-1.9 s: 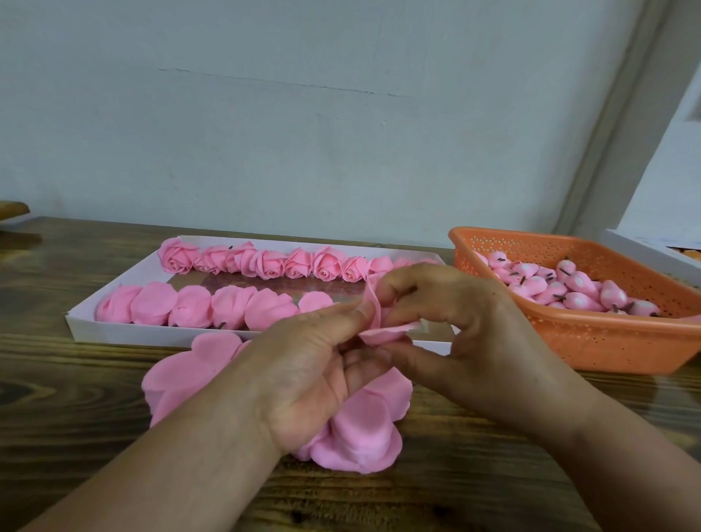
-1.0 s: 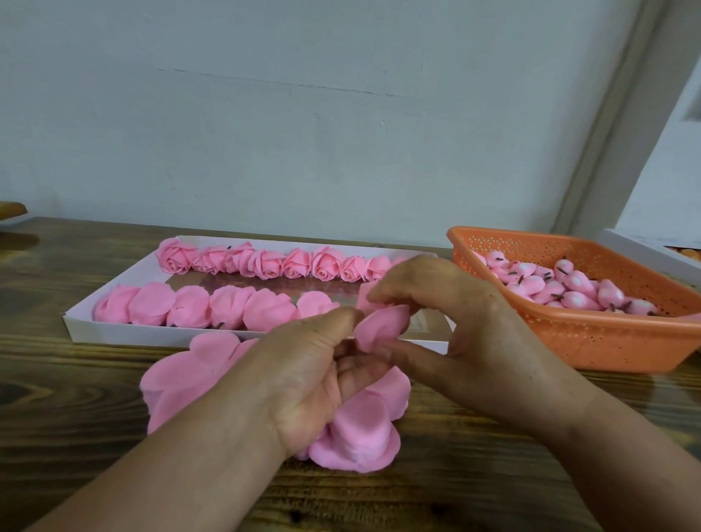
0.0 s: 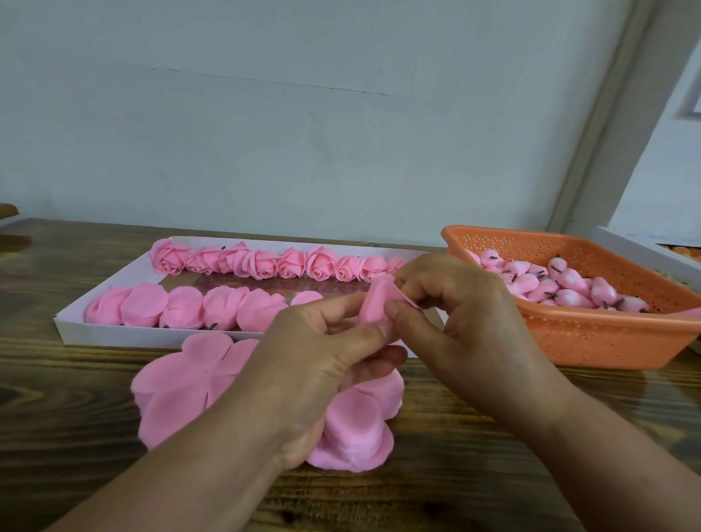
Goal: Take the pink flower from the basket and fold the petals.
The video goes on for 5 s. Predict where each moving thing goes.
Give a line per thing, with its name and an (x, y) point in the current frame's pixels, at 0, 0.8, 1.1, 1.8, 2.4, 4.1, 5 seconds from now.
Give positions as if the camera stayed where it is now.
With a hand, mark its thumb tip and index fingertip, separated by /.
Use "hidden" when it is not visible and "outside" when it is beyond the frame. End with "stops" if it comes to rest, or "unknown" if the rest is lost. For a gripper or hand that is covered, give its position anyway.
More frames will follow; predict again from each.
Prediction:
pink foam rosebud: (381, 307) (401, 320) (381, 293) (390, 301) (376, 283) (395, 325) hidden
left hand: (398, 329)/(406, 304) (397, 327)/(426, 339) (374, 299)/(403, 307) (386, 307)/(425, 323) (376, 292)/(401, 288) (415, 340)/(408, 320) unknown
right hand: (391, 303)/(402, 322) (403, 275)/(413, 289) (417, 276)/(419, 286) (398, 300)/(418, 303) (391, 298)/(398, 296) (390, 319)/(384, 317) unknown

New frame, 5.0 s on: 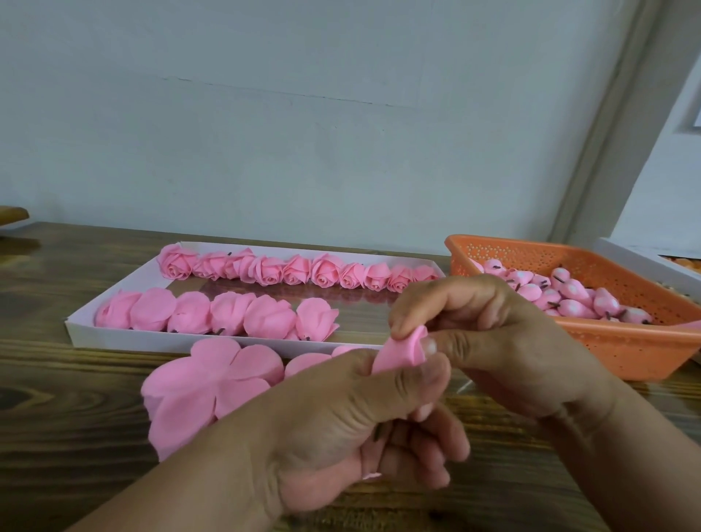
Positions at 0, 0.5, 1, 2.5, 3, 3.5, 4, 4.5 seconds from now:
pink foam rosebud: hidden hidden hidden (299, 307) (300, 307) (330, 293) (371, 331) (382, 345)
pink five-petal foam sheet: (332, 354) (332, 354) (332, 354) (358, 378) (359, 386) (375, 408) stops

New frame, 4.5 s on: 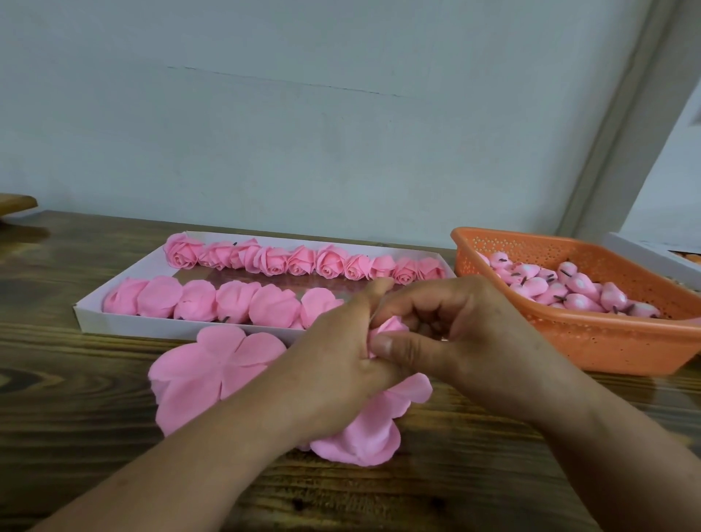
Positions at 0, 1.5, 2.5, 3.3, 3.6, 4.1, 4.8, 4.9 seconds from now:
pink foam rosebud: (388, 333) (437, 299) (418, 298) (383, 341) (387, 344) (388, 338) (395, 341) (402, 333)
pink five-petal foam sheet: (382, 397) (360, 368) (385, 325) (365, 352) (369, 364) (374, 369) (380, 368) (375, 346)
left hand: (430, 340)/(410, 275) (345, 346)/(335, 342) (363, 329)/(382, 312) (366, 314)/(378, 358) (369, 322)/(380, 369) (396, 342)/(410, 349) (391, 363)/(393, 367) (379, 355)/(388, 355)
right hand: (368, 348)/(366, 346) (437, 279)/(442, 297) (431, 279)/(432, 293) (379, 330)/(383, 341) (378, 329)/(382, 339) (376, 332)/(388, 338) (391, 335)/(388, 341) (398, 321)/(396, 324)

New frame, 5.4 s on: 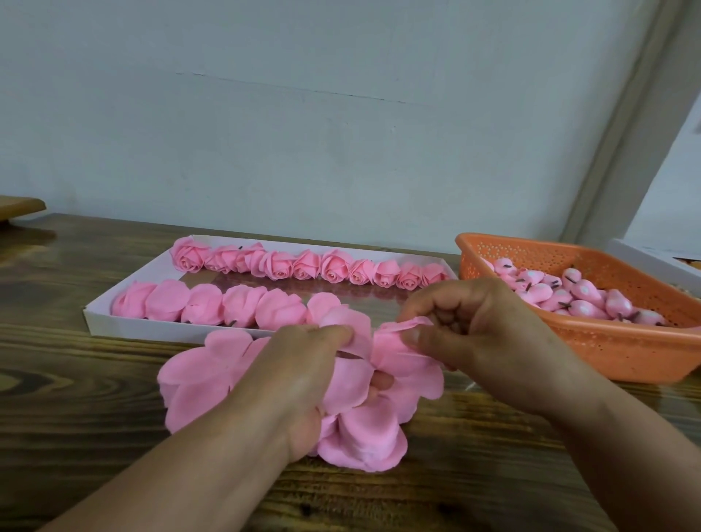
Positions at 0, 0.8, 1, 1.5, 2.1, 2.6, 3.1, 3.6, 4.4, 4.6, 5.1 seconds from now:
pink foam rosebud: (399, 348) (404, 355) (405, 358) (402, 357) (400, 372) (405, 374) (411, 361) (404, 369) (418, 365) (419, 364) (400, 356)
pink five-petal foam sheet: (376, 367) (401, 390) (402, 392) (399, 387) (402, 398) (408, 413) (411, 400) (407, 411) (412, 406) (410, 403) (396, 405)
left hand: (351, 332)/(363, 348) (401, 341)/(418, 375) (397, 331)/(412, 377) (377, 346)/(407, 373) (386, 326)/(399, 381) (384, 300)/(391, 368) (409, 361)/(422, 385) (397, 330)/(404, 389) (416, 354)/(431, 375) (420, 357)/(431, 376) (418, 383)/(425, 371)
right hand: (396, 336)/(394, 342) (394, 337)/(393, 349) (394, 337)/(392, 351) (396, 347)/(392, 354) (389, 351)/(387, 367) (386, 353)/(380, 344) (394, 345)/(392, 329) (387, 356)/(399, 350) (410, 355)/(425, 346) (408, 347)/(429, 343) (393, 367)/(391, 349)

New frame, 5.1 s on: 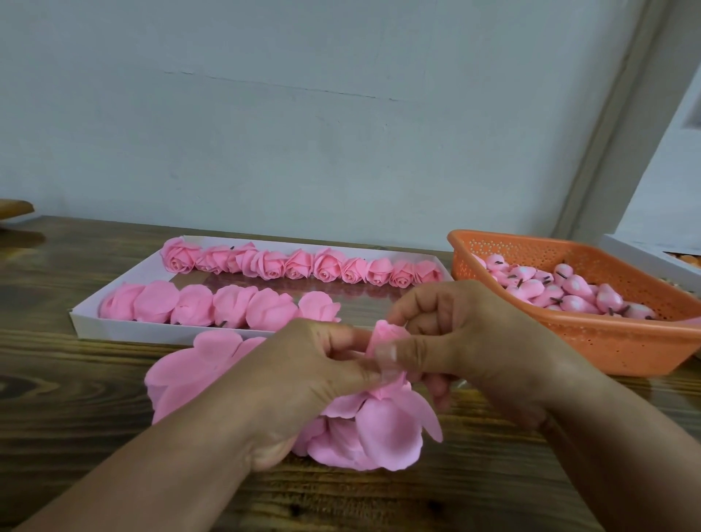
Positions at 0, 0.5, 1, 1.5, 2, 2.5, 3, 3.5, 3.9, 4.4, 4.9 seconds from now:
pink foam rosebud: (387, 353) (403, 319) (382, 338) (384, 342) (387, 335) (388, 335) (380, 339) (395, 365) (389, 355) (382, 357) (388, 355)
pink five-petal foam sheet: (383, 403) (389, 345) (376, 372) (381, 376) (379, 371) (379, 371) (374, 378) (405, 402) (395, 395) (386, 390) (386, 394)
left hand: (404, 380)/(413, 369) (383, 349)/(386, 345) (355, 299)/(366, 355) (371, 298)/(373, 364) (377, 328)/(390, 333) (385, 318)/(424, 298) (375, 321)/(405, 316) (397, 345)/(417, 354) (390, 328)/(411, 343) (390, 325)/(416, 343) (396, 327)/(380, 251)
right hand: (378, 364)/(379, 347) (400, 311)/(414, 318) (379, 324)/(391, 334) (376, 328)/(391, 340) (380, 320)/(398, 331) (385, 319)/(393, 330) (376, 320)/(381, 315) (380, 327)/(393, 342) (380, 313)/(389, 329) (371, 328)/(382, 331) (370, 326)/(376, 341)

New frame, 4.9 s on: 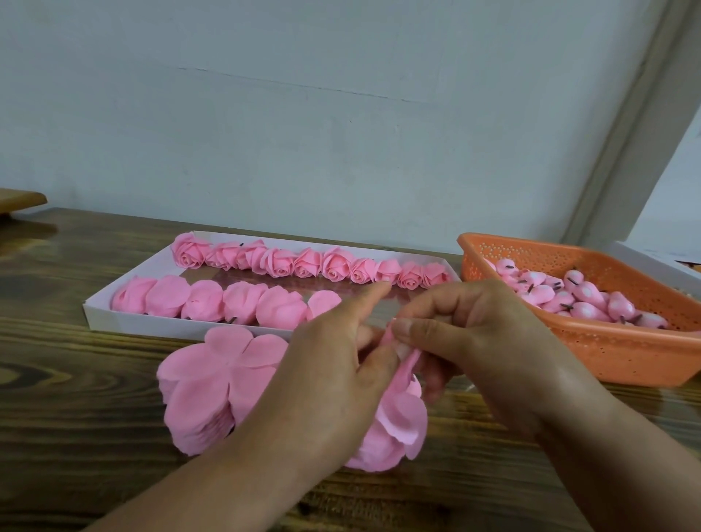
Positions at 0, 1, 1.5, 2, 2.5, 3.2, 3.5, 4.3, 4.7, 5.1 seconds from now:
pink foam rosebud: (402, 356) (422, 346) (412, 340) (414, 334) (403, 335) (407, 330) (409, 330) (412, 347) (379, 319) (386, 328)
pink five-petal foam sheet: (400, 396) (420, 378) (413, 370) (413, 364) (406, 367) (407, 356) (409, 359) (410, 378) (379, 342) (388, 347)
left hand: (411, 329)/(396, 252) (412, 342)/(411, 344) (404, 321)/(395, 341) (393, 331)/(403, 324) (407, 339)/(430, 319) (404, 343)/(424, 338) (409, 343)/(432, 326) (416, 345)/(443, 344) (387, 329)/(396, 323) (392, 347)/(418, 330)
right hand: (385, 327)/(390, 342) (411, 308)/(413, 324) (403, 301)/(413, 332) (411, 312)/(418, 326) (406, 308)/(411, 331) (401, 320)/(420, 324) (401, 328)/(414, 319) (395, 311)/(414, 326) (381, 398)/(393, 336) (382, 339)/(409, 348)

